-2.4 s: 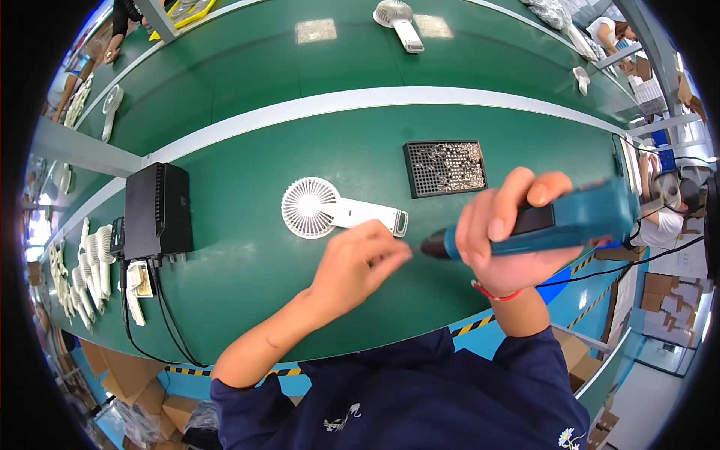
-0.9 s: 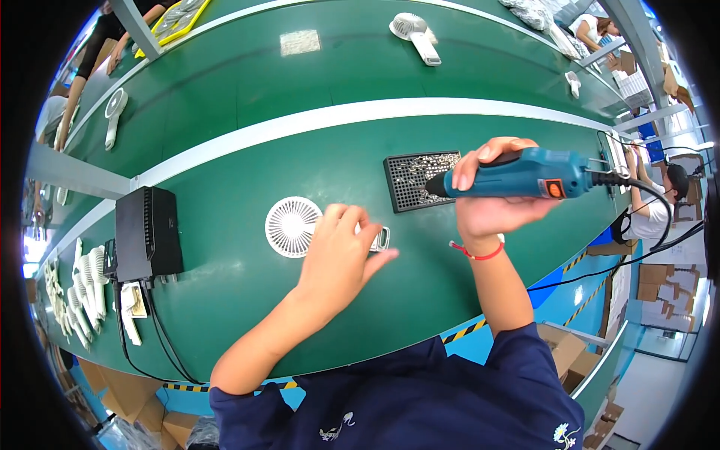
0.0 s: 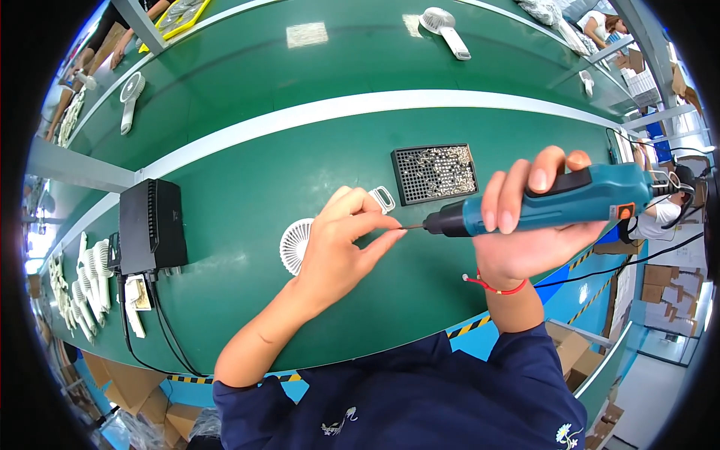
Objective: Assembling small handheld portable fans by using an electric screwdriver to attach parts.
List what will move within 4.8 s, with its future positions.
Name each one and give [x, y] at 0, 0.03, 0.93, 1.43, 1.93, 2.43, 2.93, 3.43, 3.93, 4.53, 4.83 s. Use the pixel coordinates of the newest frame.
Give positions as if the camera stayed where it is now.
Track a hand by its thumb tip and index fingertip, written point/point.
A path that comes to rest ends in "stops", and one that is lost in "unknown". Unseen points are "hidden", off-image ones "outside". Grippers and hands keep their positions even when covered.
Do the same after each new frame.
teal electric screwdriver: [546, 205] [546, 204] [470, 189] [463, 193] [542, 192] [531, 205] [533, 197] [507, 141] [535, 159] [535, 205] [521, 207]
white handheld fan: [330, 231] [329, 231] [325, 229] [327, 228] [323, 109] [328, 31] stops
white handheld fan: [132, 99] [132, 99] [132, 99] [132, 99] [132, 99] [132, 99] [196, 61] [322, 220] stops
left hand: [396, 239]/[394, 220] [396, 239]/[394, 222] [380, 236]/[379, 215] [364, 228]/[371, 195] [354, 145]/[372, 127] [200, 76]/[197, 60] [184, 90]/[177, 84] [352, 247]/[325, 209] [375, 261]/[379, 218] [378, 260]/[377, 253] [377, 270]/[375, 262]
right hand: [620, 214]/[589, 153] [615, 210]/[581, 154] [537, 199]/[436, 159] [520, 200]/[429, 168] [579, 185]/[560, 164] [563, 192]/[545, 174] [567, 196]/[551, 172] [555, 158]/[505, 109] [587, 172]/[552, 121] [598, 194]/[564, 153] [593, 199]/[541, 151]

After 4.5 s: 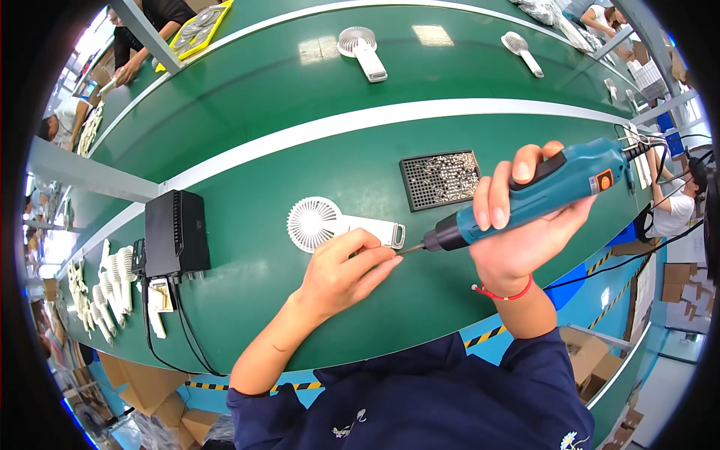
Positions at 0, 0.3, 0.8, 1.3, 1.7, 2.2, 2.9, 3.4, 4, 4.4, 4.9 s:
teal electric screwdriver: [529, 197] [516, 200] [512, 211] [512, 214] [521, 231] [472, 194] [514, 159] [498, 148] [500, 129] [529, 173] [515, 178]
white handheld fan: [340, 227] [340, 227] [340, 227] [340, 227] [339, 227] [338, 227] [341, 234] [344, 240] stops
left hand: [389, 261]/[387, 253] [389, 271]/[387, 262] [396, 268]/[395, 260] [395, 274]/[391, 265] [401, 263]/[400, 242] [386, 252]/[388, 230] [388, 244]/[386, 221] [391, 245]/[388, 219] [377, 252]/[376, 222] [396, 237]/[391, 214] [396, 248]/[388, 240]
right hand: [593, 181]/[550, 144] [588, 188]/[527, 144] [577, 201]/[525, 170] [575, 196]/[537, 163] [587, 238]/[519, 188] [536, 198]/[434, 164] [580, 178]/[503, 121] [555, 166]/[492, 112] [554, 141]/[493, 98] [605, 165]/[563, 116] [584, 163]/[534, 126]

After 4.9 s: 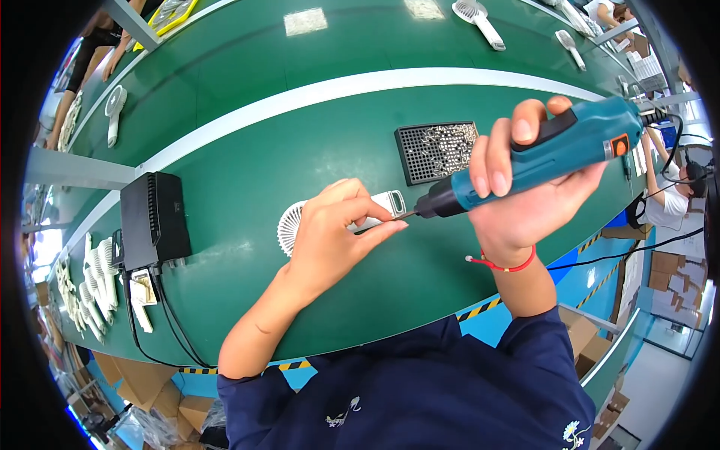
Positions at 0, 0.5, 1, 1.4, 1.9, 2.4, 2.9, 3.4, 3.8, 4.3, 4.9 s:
teal electric screwdriver: [534, 157] [533, 213] [499, 215] [517, 202] [488, 206] [519, 177] [516, 161] [540, 167] [513, 156] stops
white handheld fan: [335, 220] [336, 220] [336, 220] [334, 219] [334, 219] [334, 218] [332, 219] [382, 218] [406, 239] [403, 250] [398, 250]
left hand: [393, 227]/[383, 218] [390, 229]/[389, 209] [383, 232]/[392, 210] [380, 225]/[388, 198] [375, 218]/[383, 191] [373, 222]/[381, 194] [369, 223]/[371, 190] [397, 257]/[423, 225] [413, 282]/[432, 255] [414, 286]/[436, 269] [408, 282]/[432, 266]
right hand: [606, 149]/[563, 104] [590, 224]/[520, 157] [550, 232]/[470, 167] [563, 245]/[482, 162] [564, 245]/[479, 167] [591, 226]/[507, 132] [594, 188]/[517, 108] [573, 154]/[554, 137] [540, 137]/[523, 128] stops

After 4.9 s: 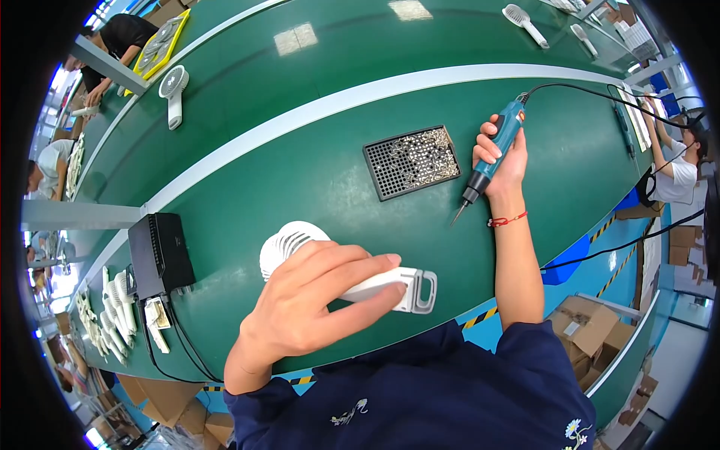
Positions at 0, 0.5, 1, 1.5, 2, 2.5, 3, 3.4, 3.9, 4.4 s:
teal electric screwdriver: [495, 150] [481, 245] [442, 233] [439, 236] [527, 156] [521, 165] [523, 164] [512, 147] [499, 141] [501, 160]
white handheld fan: [341, 272] [326, 259] [324, 261] [325, 262] [289, 182] [318, 33] stops
white handheld fan: [173, 92] [173, 92] [173, 92] [173, 92] [173, 92] [173, 92] [222, 68] [296, 215] [320, 237] [311, 232]
left hand: [370, 299]/[387, 283] [361, 272]/[367, 241] [360, 266]/[365, 246] [361, 267]/[365, 248] [332, 199]/[346, 174] [275, 59]/[298, 44] [227, 80]/[231, 57] [322, 221]/[327, 176] [362, 247]/[357, 202] [376, 237]/[376, 220]
right hand: [518, 124]/[496, 118] [566, 246]/[480, 195] [523, 261]/[429, 187] [517, 261]/[420, 195] [573, 142]/[544, 121] [554, 150]/[533, 132] [561, 150]/[536, 128] [577, 159]/[523, 102] [571, 156]/[506, 98] [571, 129]/[522, 90]

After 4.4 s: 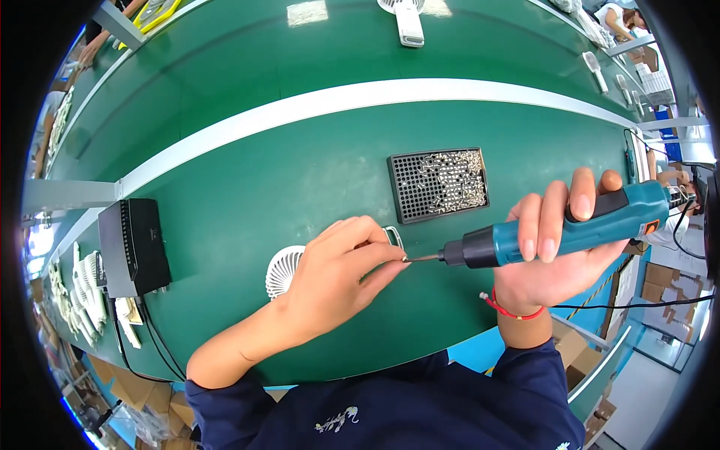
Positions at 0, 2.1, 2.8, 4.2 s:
teal electric screwdriver: [562, 231] [549, 255] [502, 245] [481, 210]
left hand: [393, 267]/[399, 251] [388, 264]/[391, 242] [380, 258]/[384, 234] [339, 281]/[326, 257]
right hand: [632, 219]/[613, 174] [619, 282]/[587, 216] [586, 286]/[512, 195] [569, 230]/[478, 156]

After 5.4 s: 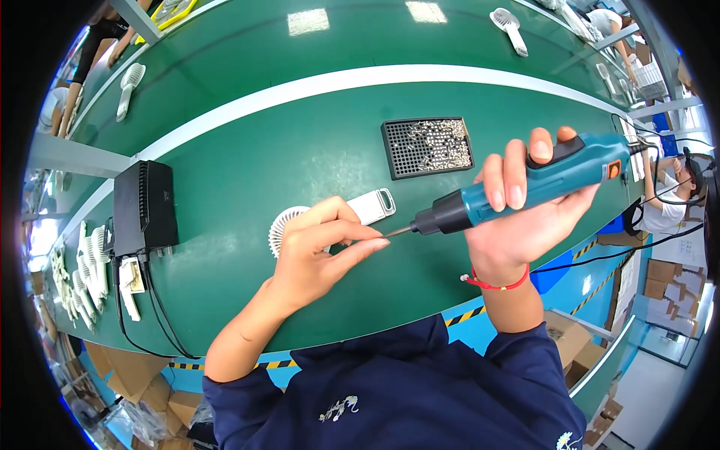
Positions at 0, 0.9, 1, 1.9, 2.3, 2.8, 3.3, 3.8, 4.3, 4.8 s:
teal electric screwdriver: [529, 183] [472, 216] [464, 210] [520, 174] [524, 185] [521, 184] [530, 185] [551, 159] [519, 131] [546, 160]
white handheld fan: [328, 222] [326, 225] [323, 225] [284, 27] [325, 14] stops
white handheld fan: [129, 88] [129, 88] [129, 88] [129, 88] [129, 88] [178, 30] [242, 1] [290, 192] [311, 199] [319, 221]
left hand: [375, 244]/[373, 234] [371, 227]/[381, 200] [364, 222]/[373, 193] [302, 54]/[311, 52] [188, 63]/[183, 52] [178, 81]/[168, 63] [213, 96]/[228, 87] [320, 192]/[342, 190] [331, 216]/[337, 183] [384, 207]/[388, 179]
right hand: [596, 171]/[570, 127] [498, 235]/[429, 183] [515, 231]/[419, 181] [556, 166]/[540, 150] [555, 169]/[541, 154] [551, 173]/[537, 155] [563, 177]/[548, 158] [598, 171]/[568, 121] [577, 154]/[526, 93] [620, 161]/[591, 99]

